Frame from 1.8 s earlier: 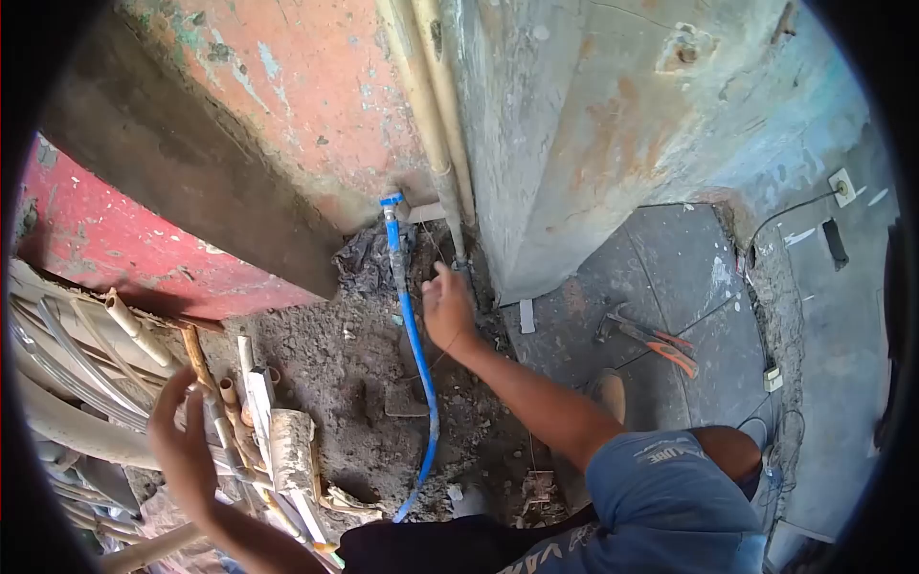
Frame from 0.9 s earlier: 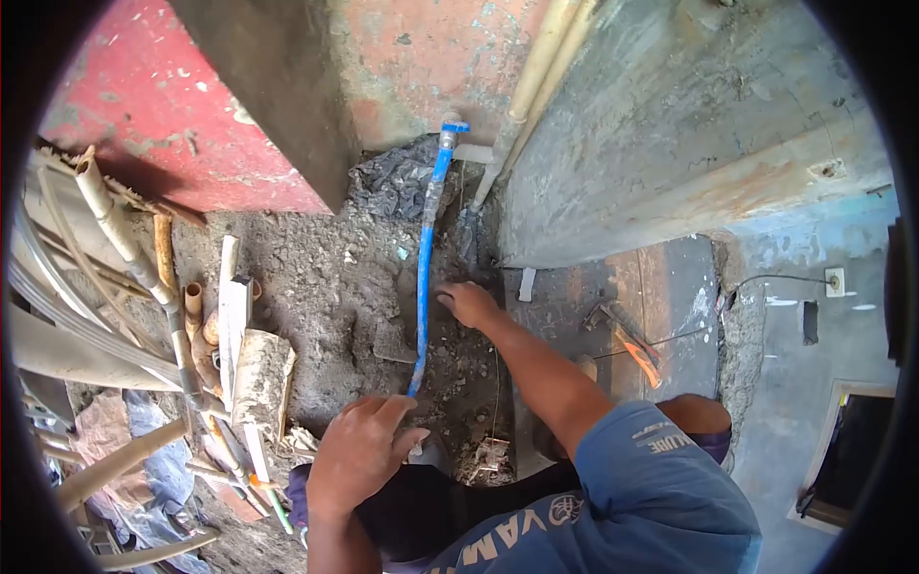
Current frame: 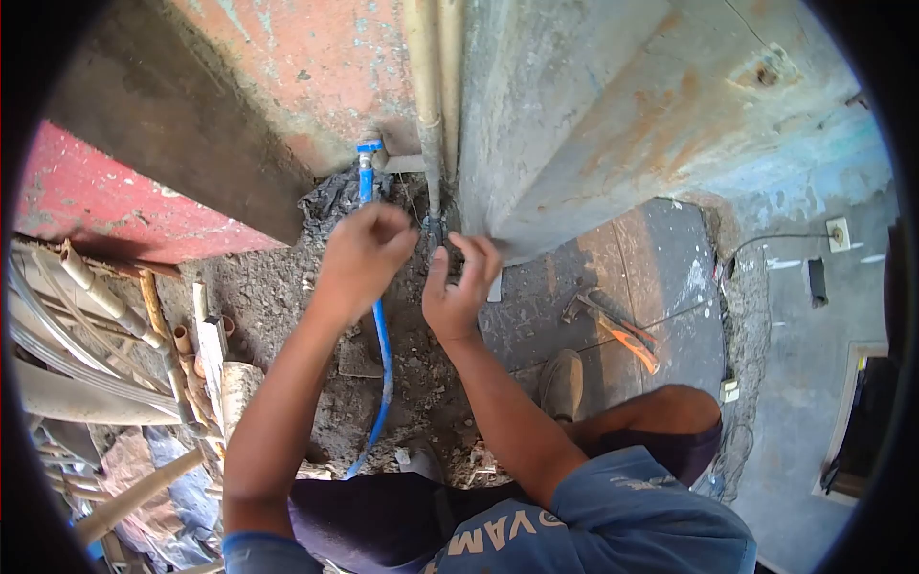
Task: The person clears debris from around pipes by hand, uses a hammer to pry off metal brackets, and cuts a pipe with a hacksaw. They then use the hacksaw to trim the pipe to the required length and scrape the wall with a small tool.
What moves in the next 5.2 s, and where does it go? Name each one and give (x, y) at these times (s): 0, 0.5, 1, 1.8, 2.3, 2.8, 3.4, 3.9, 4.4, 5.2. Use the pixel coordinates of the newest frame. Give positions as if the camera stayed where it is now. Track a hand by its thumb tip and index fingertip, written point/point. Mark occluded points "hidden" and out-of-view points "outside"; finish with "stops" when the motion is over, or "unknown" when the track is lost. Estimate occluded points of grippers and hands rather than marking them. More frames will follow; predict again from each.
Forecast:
left hand: (404, 238)/(401, 230) (465, 191)/(445, 172) (464, 187)/(440, 154) (464, 187)/(440, 154) (464, 191)/(441, 161) (429, 178)/(429, 169) (380, 154)/(373, 133) outside unknown
right hand: (443, 251)/(458, 237) (761, 84)/(799, 96) (656, 62)/(719, 54) (580, 55)/(688, 24) (571, 53)/(710, 23) (599, 109)/(779, 70) (403, 205)/(439, 163) (382, 141)/(443, 112) (381, 144)/(435, 112) (386, 260)/(403, 179)

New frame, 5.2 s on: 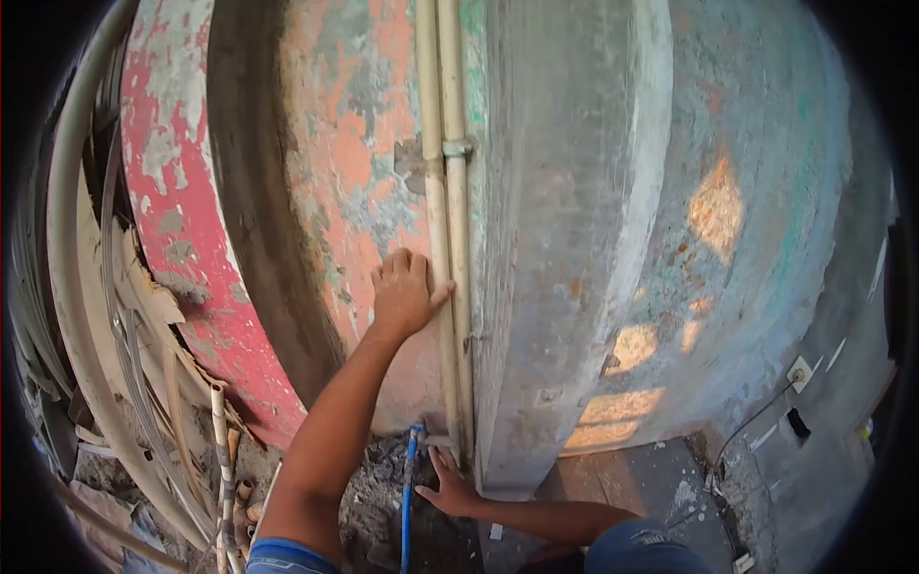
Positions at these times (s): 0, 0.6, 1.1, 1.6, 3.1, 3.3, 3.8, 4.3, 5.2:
claw hammer with orange handle: hidden (593, 550) hidden hidden hidden hidden hidden hidden (82, 81)
left hand: (447, 283)/(421, 264) (387, 401)/(381, 377) unknown
right hand: (419, 488)/(435, 447) (599, 558)/(608, 548) unknown

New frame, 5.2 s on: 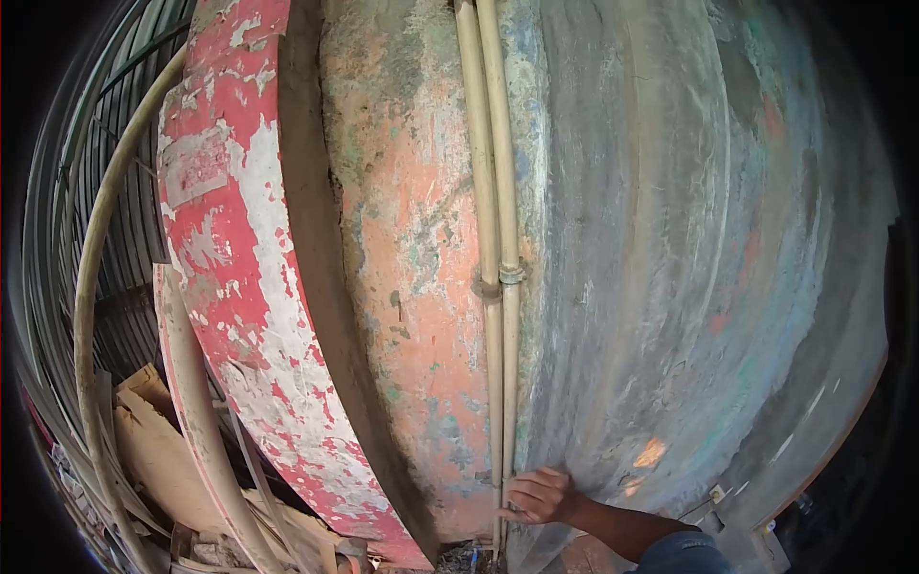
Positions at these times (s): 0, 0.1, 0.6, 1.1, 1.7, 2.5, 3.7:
claw hammer with orange handle: (355, 561) (376, 558) outside (472, 533) (652, 521) (676, 524) (646, 552)
left hand: (377, 567)/(372, 571) (397, 563)/(389, 564) outside (376, 540)/(366, 539) (453, 498)/(441, 491) (483, 402)/(464, 389) (498, 464)/(473, 439)
right hand: (504, 502)/(519, 490) (503, 516)/(519, 502) outside outside (625, 565)/(633, 563) (646, 556)/(654, 556) outside

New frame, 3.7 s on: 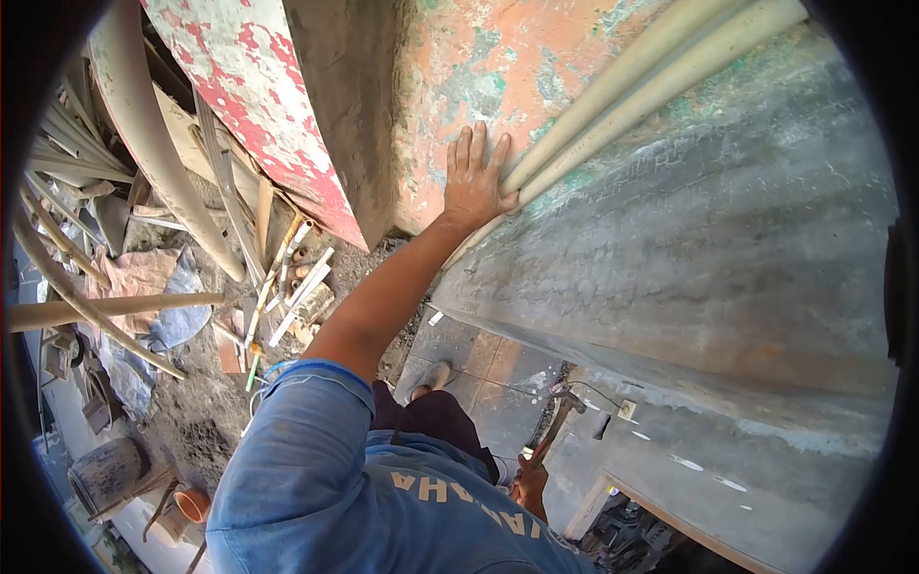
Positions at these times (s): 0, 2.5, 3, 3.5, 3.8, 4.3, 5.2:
claw hammer with orange handle: (551, 430) (443, 320) stops

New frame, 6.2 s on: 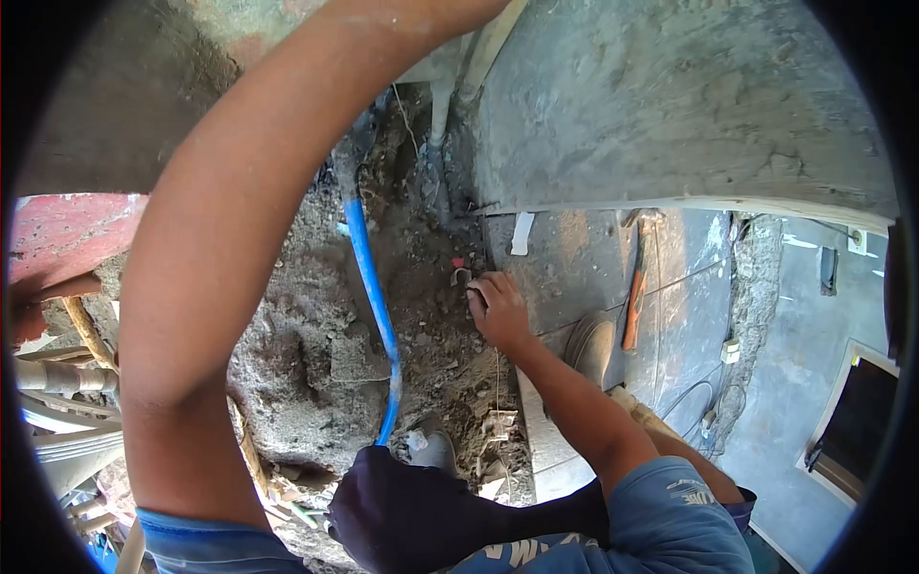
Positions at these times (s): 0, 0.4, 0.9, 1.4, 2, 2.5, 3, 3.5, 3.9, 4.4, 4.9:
right hand: (474, 292)/(475, 282) (442, 226)/(449, 200) (469, 104)/(469, 65) (478, 45)/(472, 12) (481, 28)/(469, 9) (474, 27)/outside (476, 14)/outside (469, 19)/outside (479, 31)/outside (468, 41)/(459, 7) (463, 46)/(460, 11)

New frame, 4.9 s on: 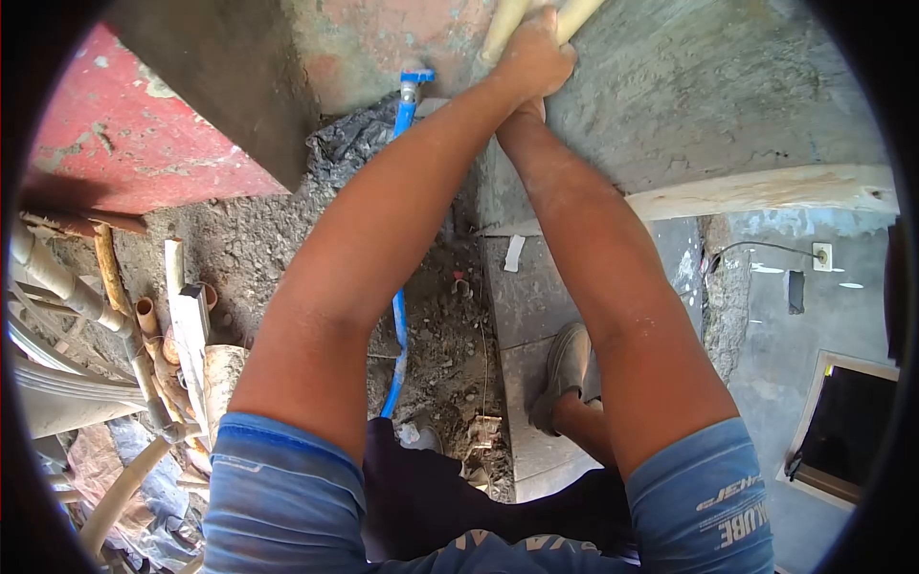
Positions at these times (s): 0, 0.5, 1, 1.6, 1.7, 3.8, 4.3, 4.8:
left hand: (571, 47)/(551, 19) (565, 40)/(549, 11) (560, 40)/(546, 6) (595, 81)/(559, 26) (602, 98)/(556, 26) unknown
right hand: (486, 97)/(486, 69) (483, 87)/(488, 60) (480, 86)/(484, 64) (484, 114)/(484, 84) (474, 196)/(474, 165) unknown

